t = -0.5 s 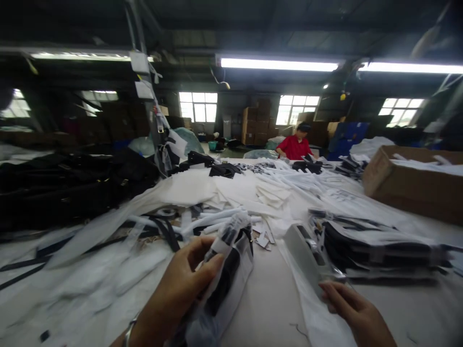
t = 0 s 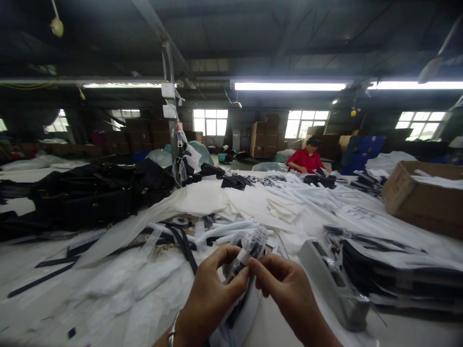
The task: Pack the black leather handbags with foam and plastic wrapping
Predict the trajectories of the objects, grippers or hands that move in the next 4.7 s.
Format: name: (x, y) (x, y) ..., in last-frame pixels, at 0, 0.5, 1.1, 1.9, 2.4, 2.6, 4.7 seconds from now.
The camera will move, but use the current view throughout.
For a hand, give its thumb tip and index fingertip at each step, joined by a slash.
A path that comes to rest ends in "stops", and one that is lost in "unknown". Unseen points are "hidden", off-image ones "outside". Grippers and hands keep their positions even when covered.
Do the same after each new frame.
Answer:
black handbag wrapped in white foam: (240, 301) (247, 306) hidden hidden (295, 274) (246, 282) (233, 310)
left hand: (248, 266)/(246, 259) (250, 270)/(251, 263) (258, 271)/(255, 270) (249, 260)/(241, 250) (225, 261)/(225, 250) (211, 342)/(204, 292) (155, 196)/(156, 195)
right hand: (249, 263)/(252, 279) (255, 269)/(252, 284) (259, 268)/(248, 276) (254, 264)/(252, 265) (266, 264)/(271, 248) (261, 263)/(265, 250) (187, 280)/(183, 275)

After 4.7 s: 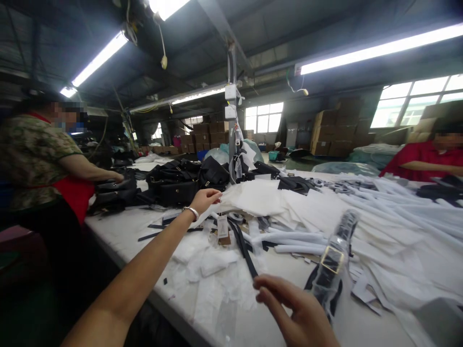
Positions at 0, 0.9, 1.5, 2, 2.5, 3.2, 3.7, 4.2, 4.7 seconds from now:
paper hang tags on a string: (224, 229) (266, 278) (304, 290) (315, 298) (329, 311) (334, 321) (352, 325) (352, 327) (357, 333)
left hand: (221, 191)/(221, 191) (252, 189)/(251, 195) (279, 194)/(274, 199) (283, 206)/(279, 215) (283, 206)/(286, 218) (283, 208)/(279, 214) (297, 225)/(300, 229) (332, 295)/(326, 284) (326, 279)/(324, 288)
right hand: (259, 287)/(253, 279) (269, 253)/(263, 244) (313, 263)/(304, 266) (320, 272)/(311, 276) (322, 275)/(311, 278) (334, 290)/(324, 296) (359, 312)/(332, 280) (358, 315)/(332, 282) (354, 302)/(325, 281)

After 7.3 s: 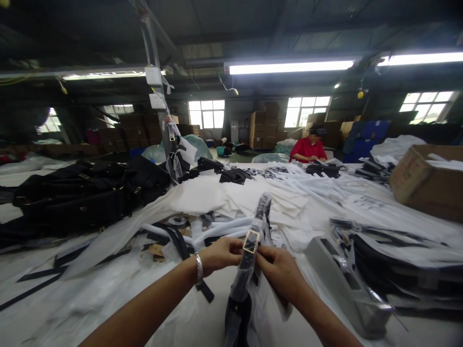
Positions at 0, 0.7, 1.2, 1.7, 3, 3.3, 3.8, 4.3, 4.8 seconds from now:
black handbag wrapped in white foam: (247, 294) (247, 294) (247, 294) (247, 294) (247, 294) (247, 294) (273, 284) (277, 292) (315, 294)
paper hang tags on a string: (282, 303) (261, 286) (249, 274) (240, 272) hidden (228, 335) hidden hidden hidden
right hand: (253, 251)/(252, 269) (267, 299)/(256, 277) (254, 279)/(244, 265) (247, 273)/(242, 231) (258, 295)/(242, 286) (287, 286)/(280, 274) (273, 266)/(273, 259) (274, 263)/(267, 258) (298, 262)/(285, 259)

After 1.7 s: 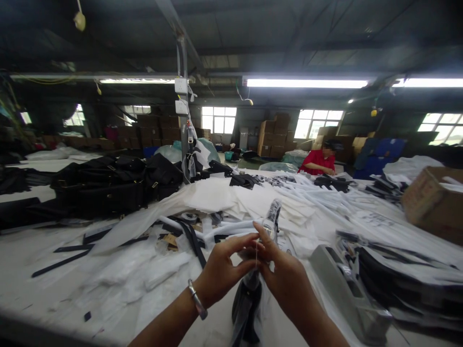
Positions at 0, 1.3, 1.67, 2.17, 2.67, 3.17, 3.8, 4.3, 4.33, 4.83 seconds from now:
black handbag wrapped in white foam: (250, 294) (250, 294) (250, 294) (257, 273) (254, 276) (266, 266) (454, 229) (440, 264) (443, 263) (454, 264)
paper hang tags on a string: (257, 255) hidden (239, 313) hidden hidden hidden hidden hidden hidden hidden
right hand: (261, 260)/(258, 224) (270, 278)/(256, 268) (293, 280)/(287, 270) (280, 265)/(278, 260) (281, 261)/(274, 257) (304, 260)/(292, 257) outside outside outside outside

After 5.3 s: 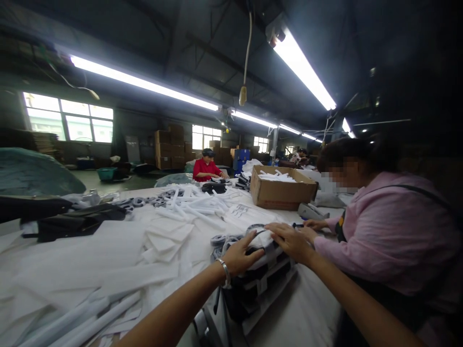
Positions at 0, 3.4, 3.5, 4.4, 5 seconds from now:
black handbag wrapped in white foam: (262, 246) hidden hidden (265, 273) (265, 273)
left hand: (264, 253)/(258, 232) outside outside unknown

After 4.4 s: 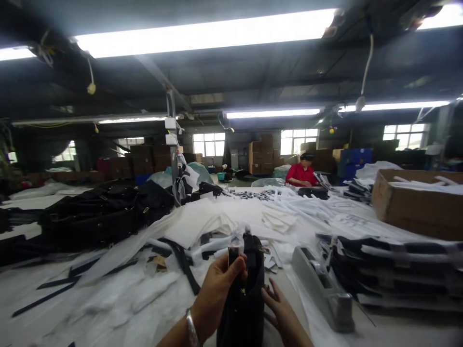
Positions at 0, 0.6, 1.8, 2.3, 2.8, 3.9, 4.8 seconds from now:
black leather handbag with gold clasp: (245, 294) (235, 308) (234, 303) (241, 311) (251, 293) (245, 293) (247, 306)
left hand: (242, 256)/(245, 261) (240, 273)/(254, 286) (242, 279)/(248, 272) (234, 275)/(234, 254) (240, 291)/(232, 271) (236, 297)/(226, 274) (213, 274)/(222, 289)
right hand: (265, 282)/(268, 277) (246, 250)/(233, 262) (252, 269)/(239, 266) (246, 254)/(234, 247) (257, 306)/(257, 280) (273, 277)/(270, 272) (290, 324)/(294, 298)

